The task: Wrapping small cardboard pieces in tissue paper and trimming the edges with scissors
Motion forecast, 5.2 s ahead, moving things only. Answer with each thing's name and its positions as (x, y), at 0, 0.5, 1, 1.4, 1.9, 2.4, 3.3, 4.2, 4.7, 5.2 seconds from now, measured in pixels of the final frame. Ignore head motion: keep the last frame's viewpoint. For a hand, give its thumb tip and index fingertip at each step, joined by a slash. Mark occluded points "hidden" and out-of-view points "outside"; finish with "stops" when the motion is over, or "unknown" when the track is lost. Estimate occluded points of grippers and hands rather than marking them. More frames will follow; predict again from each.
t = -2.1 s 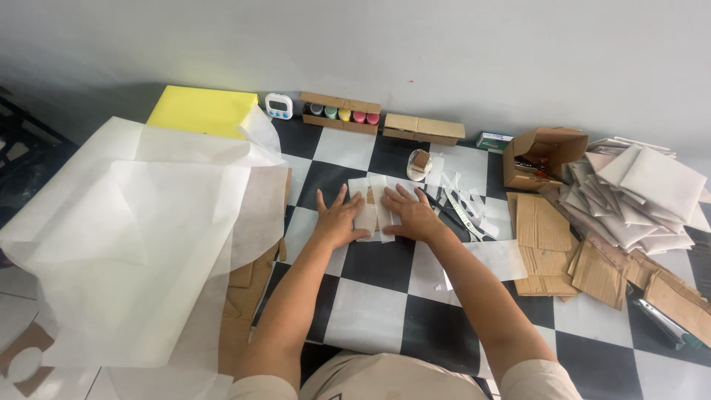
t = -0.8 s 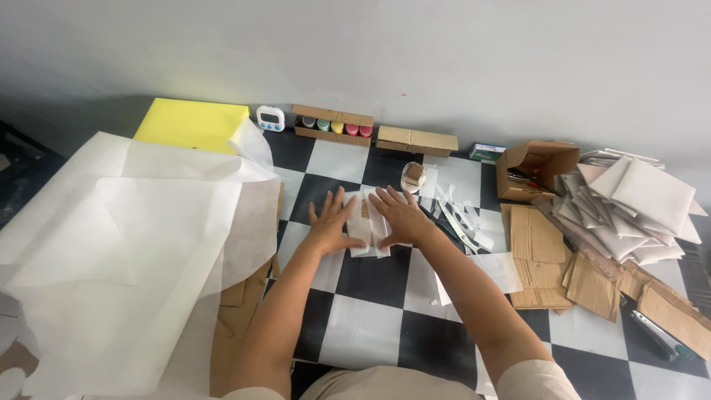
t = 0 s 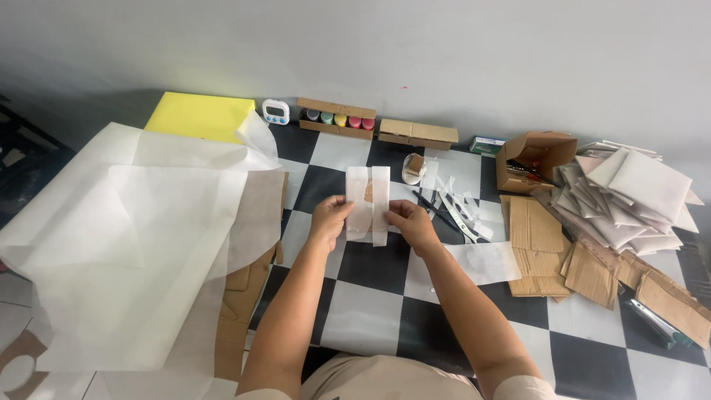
tissue-wrapped cardboard piece: (368, 204) (364, 191) (366, 202) (369, 207) (361, 207) (368, 223) (370, 228) (353, 229) (347, 225) (341, 221)
black-handled scissors: (460, 223) (460, 223) (460, 223) (460, 223) (460, 223) (460, 223) (461, 223) (474, 229) (436, 221) (405, 234)
small white tissue sheet: (480, 264) (480, 264) (480, 264) (480, 264) (480, 264) (480, 264) (480, 264) (493, 284) (470, 272) (470, 262)
left hand: (355, 203)/(352, 198) (388, 211)/(364, 190) (364, 204)/(363, 207) (366, 206)/(363, 209) (369, 214)/(364, 196) (373, 223)/(370, 212) (368, 203)/(367, 201) (364, 208)/(361, 205) (359, 204)/(356, 203) (353, 200)/(351, 199)
right hand: (383, 216)/(385, 207) (369, 218)/(370, 208) (383, 205)/(386, 201) (382, 212)/(383, 210) (377, 211)/(379, 204) (389, 216)/(379, 219) (464, 239)/(468, 231) (485, 255)/(489, 242) (440, 240)/(435, 213) (399, 266)/(399, 235)

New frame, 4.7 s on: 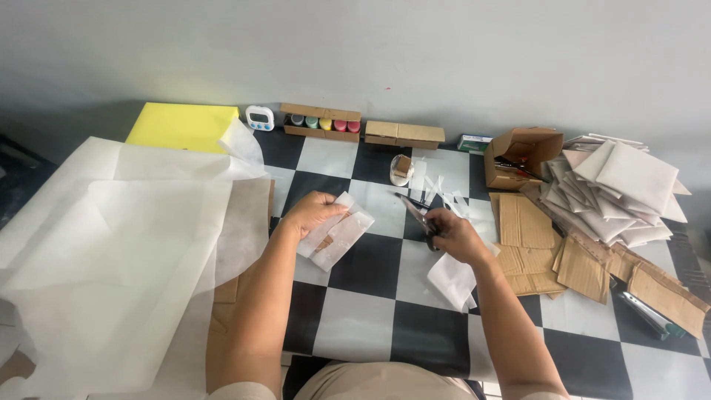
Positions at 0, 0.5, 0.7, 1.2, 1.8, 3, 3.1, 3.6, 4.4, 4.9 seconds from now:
tissue-wrapped cardboard piece: (336, 232) (329, 229) (329, 228) (326, 231) (326, 230) (337, 233) (337, 234) (342, 236) (347, 241) (348, 245)
black-handled scissors: (425, 223) (394, 239) stops
left hand: (347, 210)/(344, 209) (340, 207)/(338, 206) (343, 207)/(341, 206) (340, 207)/(338, 207) (342, 208)/(337, 208) (357, 211)/(352, 212) (359, 211)/(355, 213) (364, 215)/(359, 217) (370, 221)/(364, 223) (372, 223)/(366, 224)
right hand: (431, 243)/(425, 216) (390, 271)/(389, 239) (388, 273)/(387, 242) stops

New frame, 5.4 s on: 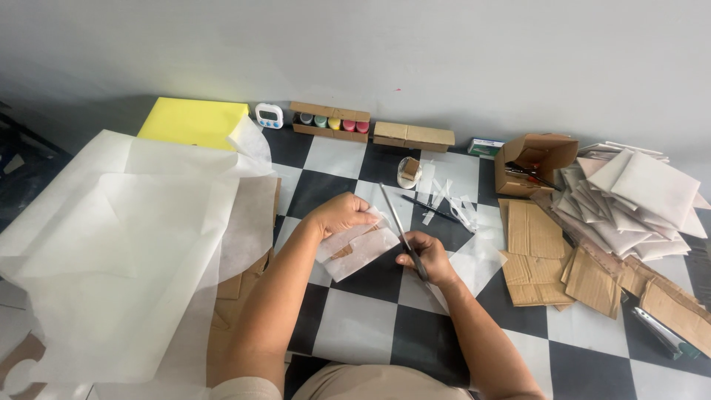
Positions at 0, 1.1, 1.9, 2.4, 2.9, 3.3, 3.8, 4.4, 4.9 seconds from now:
tissue-wrapped cardboard piece: (355, 244) (366, 212) (354, 214) (355, 212) (354, 232) (361, 242) (372, 199) (312, 195) (317, 197)
black-handled scissors: (404, 236) (415, 191) (413, 202) (423, 215) (432, 194) (396, 202) (428, 189) (411, 203) (399, 220)
left hand: (374, 221)/(372, 221) (316, 191)/(332, 189) (346, 205)/(345, 200) (348, 203)/(345, 200) (358, 224)/(357, 216) (371, 236)/(370, 226) (335, 198)/(320, 195) (305, 192)/(298, 188) (311, 192)/(304, 188)
right hand: (392, 260)/(396, 240) (401, 226)/(408, 195) (412, 234)/(419, 205) (442, 238)/(436, 213) (412, 221)/(419, 197) (382, 233)/(387, 206) (396, 203)/(410, 186) (421, 229)/(419, 203) (411, 246)/(410, 212)

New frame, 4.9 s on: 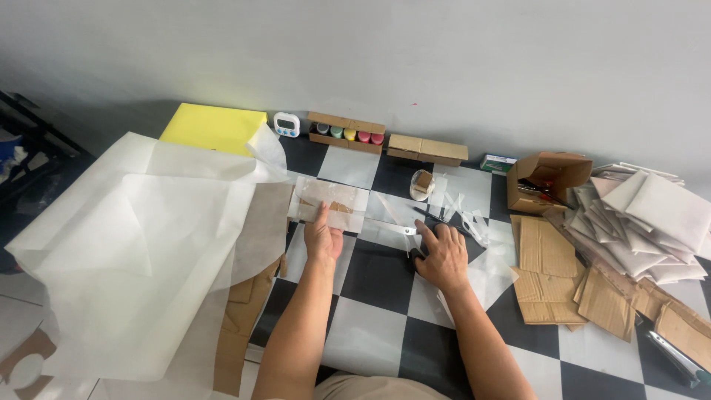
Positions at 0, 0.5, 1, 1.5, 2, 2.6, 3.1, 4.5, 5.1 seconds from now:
tissue-wrapped cardboard piece: (329, 206) (334, 205) (341, 208) (344, 209) (342, 207) stops
black-handled scissors: (409, 231) (412, 231) (422, 223) (422, 225) (422, 224) (421, 225) (421, 225) (420, 230) (419, 233)
left hand: (323, 200)/(317, 196) (328, 199)/(320, 194) (338, 202)/(328, 194) stops
right hand: (420, 257)/(420, 223) (422, 256)/(423, 223) (426, 244)/(434, 219) (425, 242)/(432, 218) (425, 242)/(432, 219) (424, 241)/(432, 219) (427, 242)/(432, 219) (437, 244)/(428, 225) (436, 249)/(428, 231)

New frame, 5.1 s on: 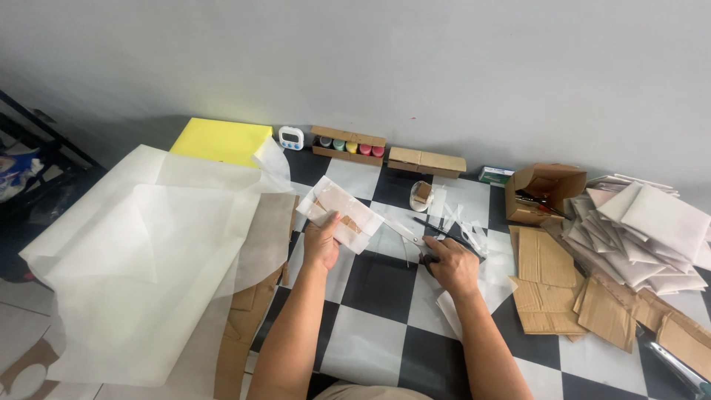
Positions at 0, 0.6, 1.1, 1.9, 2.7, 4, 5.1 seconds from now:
tissue-wrapped cardboard piece: (340, 214) (339, 215) (327, 206) (341, 194) stops
left hand: (340, 211)/(331, 202) (339, 211)/(329, 200) (322, 198)/(315, 193) (341, 196)/(329, 183) stops
right hand: (436, 258)/(427, 241) (434, 256)/(429, 240) (410, 265)/(413, 244) (423, 260)/(412, 242) (419, 254)/(413, 238) (422, 257)/(420, 243) (429, 256)/(419, 241)

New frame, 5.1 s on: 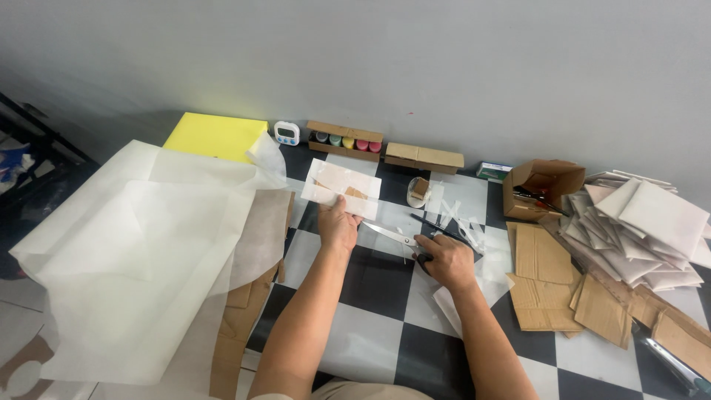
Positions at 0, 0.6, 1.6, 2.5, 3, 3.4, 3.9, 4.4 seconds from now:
tissue-wrapped cardboard piece: (341, 189) (343, 190) (361, 210) (378, 245) (374, 213) (320, 199) (324, 196) (316, 194)
black-handled scissors: (409, 241) (410, 241) (437, 226) (424, 216) (429, 214) (397, 249) (388, 256) (405, 242)
left hand: (339, 191)/(327, 182) (342, 192)/(330, 182) (359, 215)/(351, 194) (382, 240)/(379, 236) (382, 234)/(383, 238) (324, 210)/(316, 208) (322, 209)/(319, 206) (319, 207)/(312, 202)
right hand: (426, 253)/(416, 238) (430, 251)/(419, 237) (420, 248)/(429, 230) (398, 238)/(408, 221) (399, 220)/(414, 215) (407, 271)/(385, 261) (406, 271)/(381, 274) (403, 272)/(412, 242)

